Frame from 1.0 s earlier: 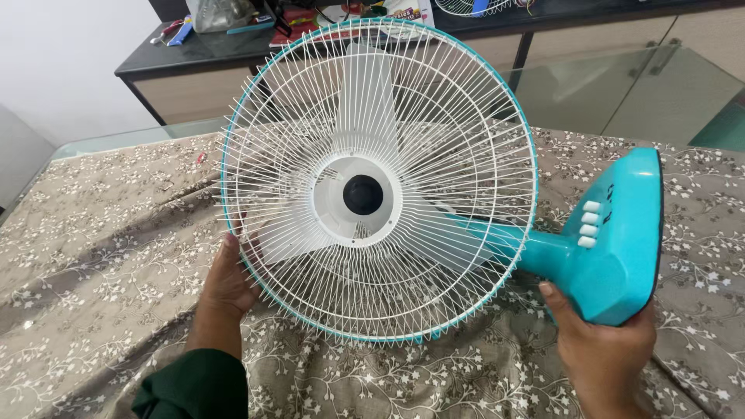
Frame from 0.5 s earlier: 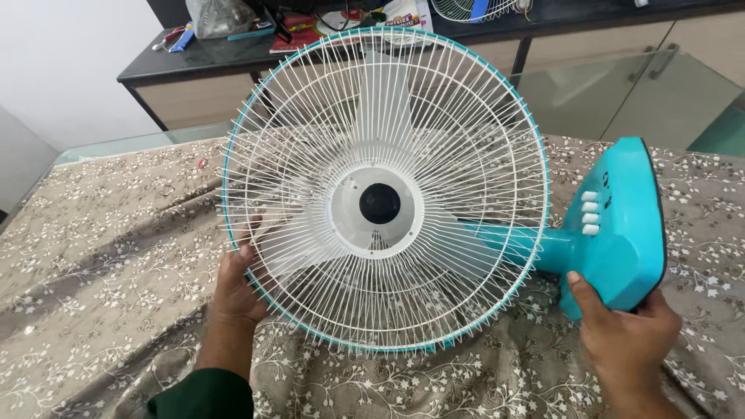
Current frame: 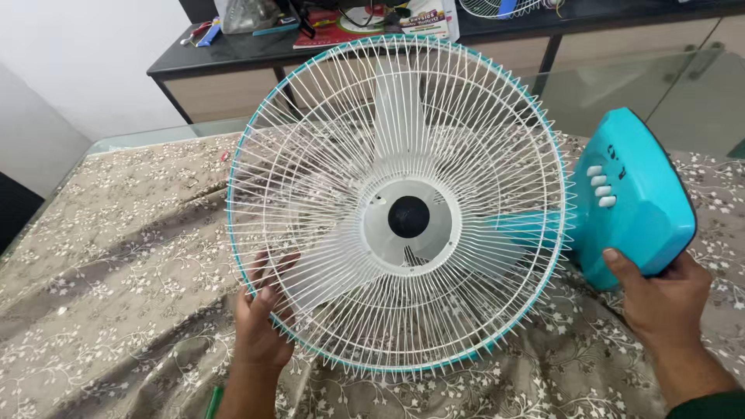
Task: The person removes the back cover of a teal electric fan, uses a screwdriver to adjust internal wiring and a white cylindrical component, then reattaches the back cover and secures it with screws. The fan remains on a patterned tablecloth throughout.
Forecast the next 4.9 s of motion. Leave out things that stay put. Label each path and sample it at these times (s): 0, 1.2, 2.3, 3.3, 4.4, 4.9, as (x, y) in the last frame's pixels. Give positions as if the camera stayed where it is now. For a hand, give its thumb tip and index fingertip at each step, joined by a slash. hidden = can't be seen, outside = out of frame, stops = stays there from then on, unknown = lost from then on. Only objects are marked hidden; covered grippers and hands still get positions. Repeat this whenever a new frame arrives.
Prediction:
teal electric table fan: (442, 219) (425, 210) (455, 238) (422, 236) (424, 219) (424, 219)
green screwdriver: (214, 403) (214, 403) (214, 403) (214, 403) (212, 354) hidden
left hand: (268, 289)/(271, 249) (242, 335)/(244, 314) (224, 248)/(275, 233) (261, 301)/(264, 276) (221, 362)/(220, 358) (240, 339)/(208, 315)
right hand: (612, 254)/(629, 249) (585, 324)/(604, 312) (621, 281)/(607, 284) (512, 269)/(491, 264) (481, 334)/(489, 339) (405, 311)/(416, 295)

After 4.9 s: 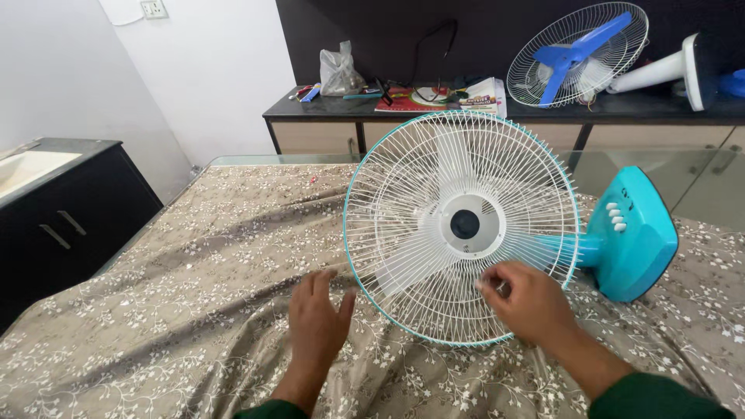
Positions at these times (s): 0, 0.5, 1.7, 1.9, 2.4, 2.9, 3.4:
left hand: (354, 292)/(333, 272) (480, 275)/(453, 222) (493, 281)/(461, 211) (493, 281)/(461, 210) (491, 279)/(459, 219) (489, 286)/(457, 227) (468, 279)/(444, 218)
right hand: (481, 287)/(489, 279) (461, 232)/(482, 222) (476, 240)/(473, 229) (476, 239)/(475, 228) (461, 237)/(479, 239) (462, 237)/(474, 241) (487, 256)/(496, 234)

